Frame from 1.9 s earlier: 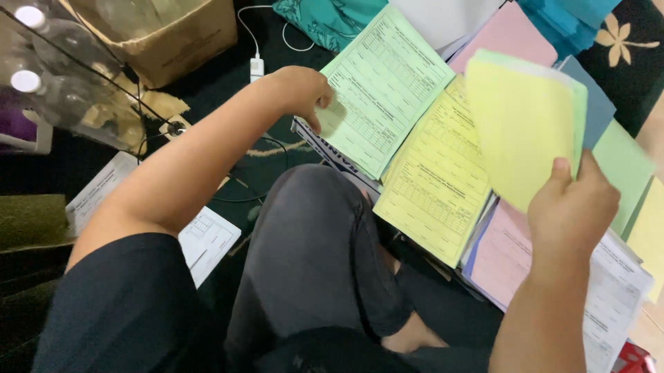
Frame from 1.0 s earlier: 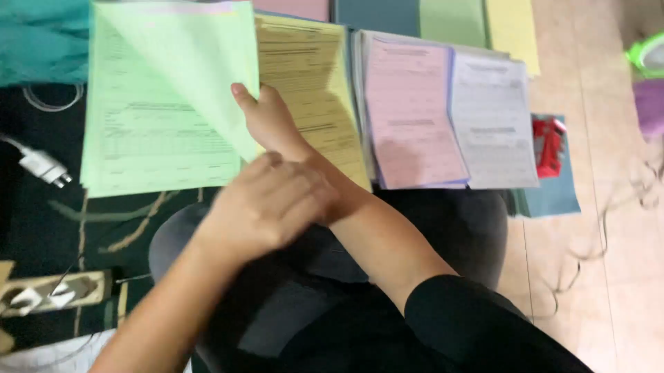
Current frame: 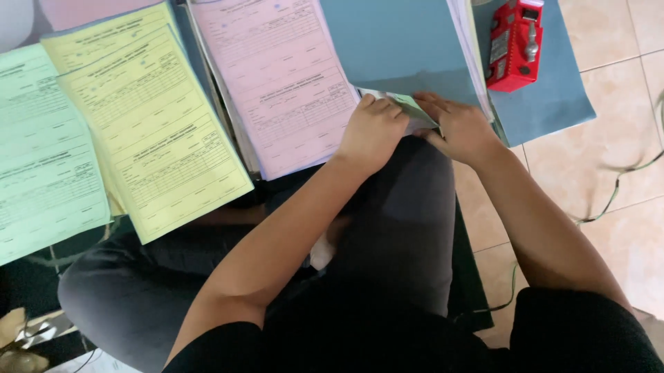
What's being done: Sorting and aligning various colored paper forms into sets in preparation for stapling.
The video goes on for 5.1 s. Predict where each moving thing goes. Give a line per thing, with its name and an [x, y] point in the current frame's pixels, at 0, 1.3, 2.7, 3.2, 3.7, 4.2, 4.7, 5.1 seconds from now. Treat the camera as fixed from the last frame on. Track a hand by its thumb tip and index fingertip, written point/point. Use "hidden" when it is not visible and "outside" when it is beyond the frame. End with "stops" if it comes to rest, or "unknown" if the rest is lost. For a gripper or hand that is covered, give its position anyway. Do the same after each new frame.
bundle of colored forms with blue cover: [399, 47] [221, 48] outside [83, 161] [258, 106] [429, 52] [442, 49] [320, 55]
left hand: [400, 116]/[397, 125] [194, 223]/[174, 204] [45, 269]/[29, 257] outside [409, 158]/[407, 153] [404, 147]/[396, 150] [433, 129]/[425, 129] [312, 192]/[303, 176]
right hand: [424, 130]/[418, 101] [263, 70]/[260, 49] [29, 215]/[15, 211] [67, 168]/[88, 161] unknown

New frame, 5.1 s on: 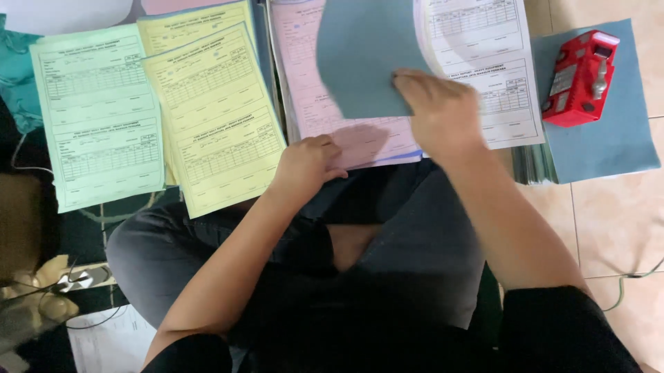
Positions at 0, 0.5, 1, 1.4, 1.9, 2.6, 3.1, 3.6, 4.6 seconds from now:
bundle of colored forms with blue cover: [373, 52] [336, 70] [343, 76] [340, 77] [330, 71] [348, 80] [375, 41] [207, 92] [200, 110]
left hand: [340, 174]/[335, 158] [339, 163]/[327, 167] [329, 161]/[326, 170] [337, 171]/[332, 169] [333, 145]/[332, 152] [240, 186]/[244, 171] [241, 195]/[225, 178] [252, 189]/[234, 173] [223, 182]/[221, 182]
right hand: [416, 93]/[401, 82] [377, 146]/[360, 132] [373, 159]/[364, 134] [377, 156]/[369, 134] [380, 153]/[379, 142] [396, 150]/[373, 136] [425, 71]/[436, 58] [264, 148]/[251, 142] [255, 189]/[245, 163]

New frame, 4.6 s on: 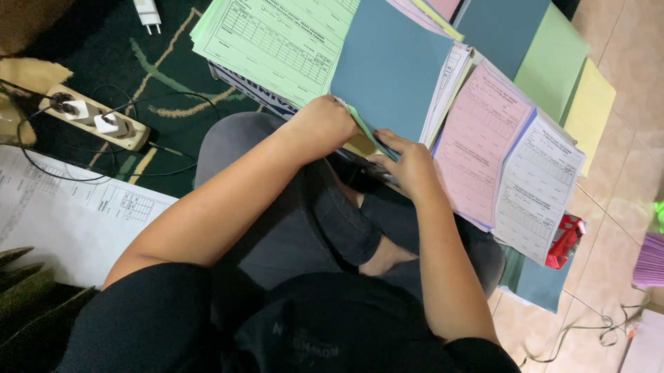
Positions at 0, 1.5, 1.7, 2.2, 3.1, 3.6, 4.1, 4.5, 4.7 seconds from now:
bundle of colored forms with blue cover: [394, 70] outside outside [412, 35] [524, 208] [537, 213] [534, 215] stops
left hand: [342, 132]/[339, 130] [230, 75]/[228, 42] [219, 57]/[223, 48] [413, 142]/[431, 135] [484, 248]/[476, 245] [507, 243]/[500, 249] [494, 248]/[491, 250] [487, 258]/[488, 247] [481, 260]/[482, 245]
right hand: [370, 159]/[377, 133] [290, 56]/[289, 55] [271, 71]/[279, 65] [482, 92]/[475, 90] [499, 261]/[500, 243] [504, 263]/[506, 248] [504, 266]/[509, 253] [500, 267]/[510, 250] [498, 270]/[510, 252]

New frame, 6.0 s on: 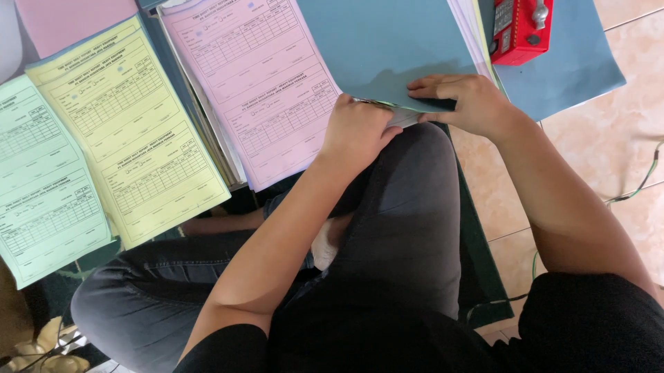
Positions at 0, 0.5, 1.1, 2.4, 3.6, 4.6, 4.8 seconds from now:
bundle of colored forms with blue cover: [386, 44] [388, 40] [228, 75] [118, 138] outside [19, 206] [12, 208]
left hand: [394, 127]/[382, 124] [394, 108]/[390, 112] [282, 183]/[267, 172] [201, 210]/[176, 198] [88, 264]/[73, 251] [63, 272]/[62, 265] [30, 278]/[26, 271]
right hand: [418, 121]/[412, 93] [417, 117]/[414, 93] [297, 111]/[275, 108] [192, 186]/[187, 177] [54, 226]/[62, 220] [96, 233]/[93, 227] [89, 249]/[84, 231]

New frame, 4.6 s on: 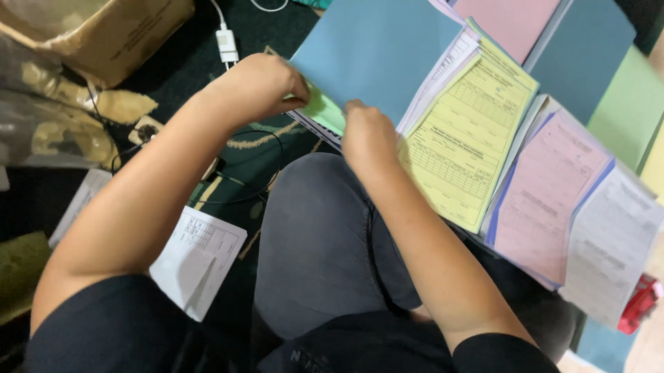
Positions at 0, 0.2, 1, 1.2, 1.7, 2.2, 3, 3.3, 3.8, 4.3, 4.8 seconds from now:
bundle of colored forms with blue cover: [379, 57] [386, 58] [652, 265] [614, 255] [603, 262] [607, 261] [578, 193] [545, 185] [543, 184] [553, 180] [526, 115]
left hand: [292, 104]/[300, 100] [314, 93]/[321, 88] [548, 303]/[544, 290] [542, 300]/[534, 287] [545, 293]/[540, 293] [563, 296]/[559, 299] [479, 254]/[479, 241] [483, 252]/[479, 236] [492, 244]/[481, 238] [508, 228]/[503, 222] [388, 200]/[392, 180]
right hand: [359, 126]/[353, 116] [335, 123]/[350, 111] outside [622, 312]/[609, 293] [585, 322]/[581, 293] [576, 317]/[576, 290] [574, 248]/[561, 231] [535, 255]/[526, 233] [515, 252]/[516, 234] [522, 247]/[523, 253] [508, 182]/[495, 154]

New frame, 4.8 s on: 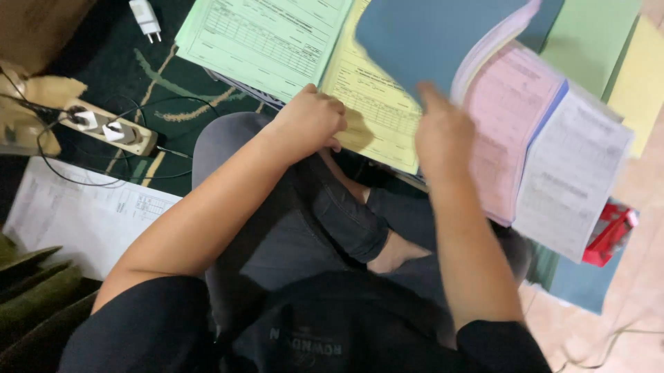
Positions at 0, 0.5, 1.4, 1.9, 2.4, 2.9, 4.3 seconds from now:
bundle of colored forms with blue cover: [441, 41] [392, 62] [394, 63] [396, 62] [391, 53] outside [612, 201]
left hand: [333, 150]/[333, 130] [356, 120]/[343, 133] [344, 138]/[338, 126] [342, 139]/[340, 127] [350, 124]/[348, 127] [233, 78]/[234, 43] [515, 253]/[514, 241]
right hand: [436, 114]/[420, 87] [363, 145]/[377, 122] [359, 151]/[379, 125] [356, 154]/[381, 125] [362, 154]/[383, 124] outside [648, 242]/[655, 205]

